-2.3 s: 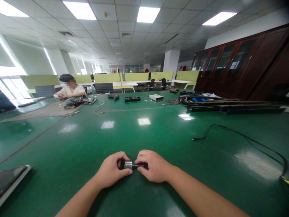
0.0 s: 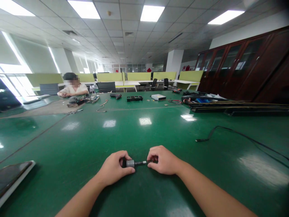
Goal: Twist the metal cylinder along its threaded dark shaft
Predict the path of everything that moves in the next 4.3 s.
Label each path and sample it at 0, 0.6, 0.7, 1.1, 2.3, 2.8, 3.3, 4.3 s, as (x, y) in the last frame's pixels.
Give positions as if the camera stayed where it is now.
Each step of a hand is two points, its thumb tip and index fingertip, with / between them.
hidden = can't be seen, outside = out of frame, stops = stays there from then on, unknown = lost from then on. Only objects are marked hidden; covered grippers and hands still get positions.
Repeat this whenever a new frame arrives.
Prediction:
black coil spring: (152, 162) (142, 162) (143, 161) (142, 162) (143, 165) (147, 164) (149, 163) (153, 161)
right hand: (150, 165)/(149, 164) (143, 168)/(132, 159) (144, 165)/(134, 155) (141, 165)/(138, 164) (140, 169)/(139, 167) (145, 168)/(144, 166) (147, 167)/(147, 166) (151, 165)/(148, 164)

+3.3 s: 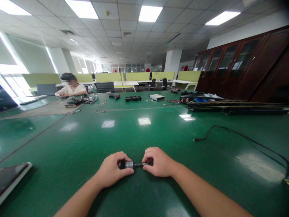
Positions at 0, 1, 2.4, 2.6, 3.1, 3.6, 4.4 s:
black coil spring: (147, 163) (151, 161) (142, 166) (141, 165) (141, 165) (143, 166) (153, 157)
right hand: (146, 168)/(145, 167) (149, 166)/(146, 165) (140, 170)/(138, 167) (138, 170)/(136, 167) (139, 169)/(138, 168) (142, 171)/(140, 169) (152, 162)/(150, 161)

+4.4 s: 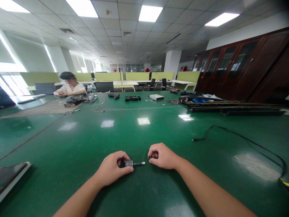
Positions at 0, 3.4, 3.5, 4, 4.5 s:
black coil spring: (153, 157) (138, 163) stops

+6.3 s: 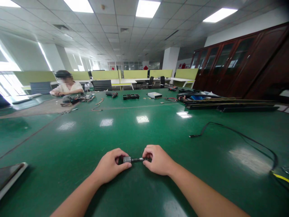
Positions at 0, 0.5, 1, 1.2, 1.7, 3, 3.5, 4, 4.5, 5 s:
black coil spring: (147, 159) (139, 160) (139, 161) (138, 162) (139, 162) (148, 159) (140, 162) stops
right hand: (146, 162)/(145, 161) (138, 162)/(136, 158) (137, 165)/(134, 163) (136, 166)/(133, 163) (135, 167)/(134, 164) (147, 163)/(146, 162) (141, 166)/(136, 161) (135, 164)/(132, 162) (136, 166)/(134, 163) (136, 167)/(133, 163)

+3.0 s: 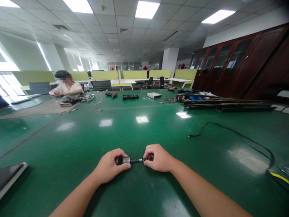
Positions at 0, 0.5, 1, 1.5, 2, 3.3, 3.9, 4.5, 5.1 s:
black coil spring: (147, 159) (139, 162) (138, 161) (138, 161) (138, 162) (138, 161) (140, 162) (146, 160) (138, 163)
right hand: (146, 163)/(145, 162) (141, 166)/(136, 161) (135, 164)/(132, 162) (135, 165)/(134, 163) (136, 166)/(133, 163) (137, 166)/(136, 164) (138, 166)/(137, 164) (144, 165)/(144, 163) (138, 166)/(134, 161)

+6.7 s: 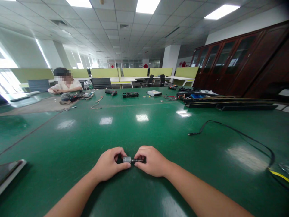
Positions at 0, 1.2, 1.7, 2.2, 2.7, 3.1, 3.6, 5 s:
black coil spring: (139, 160) (146, 157) (138, 159) (138, 160) (138, 160) (138, 160) (138, 160) (142, 160)
right hand: (137, 165)/(136, 162) (144, 162)/(143, 160) (136, 163)/(134, 160) (135, 165)/(133, 161) (135, 165)/(133, 161) (135, 165)/(133, 161) (134, 165)/(132, 161) (140, 164)/(141, 161)

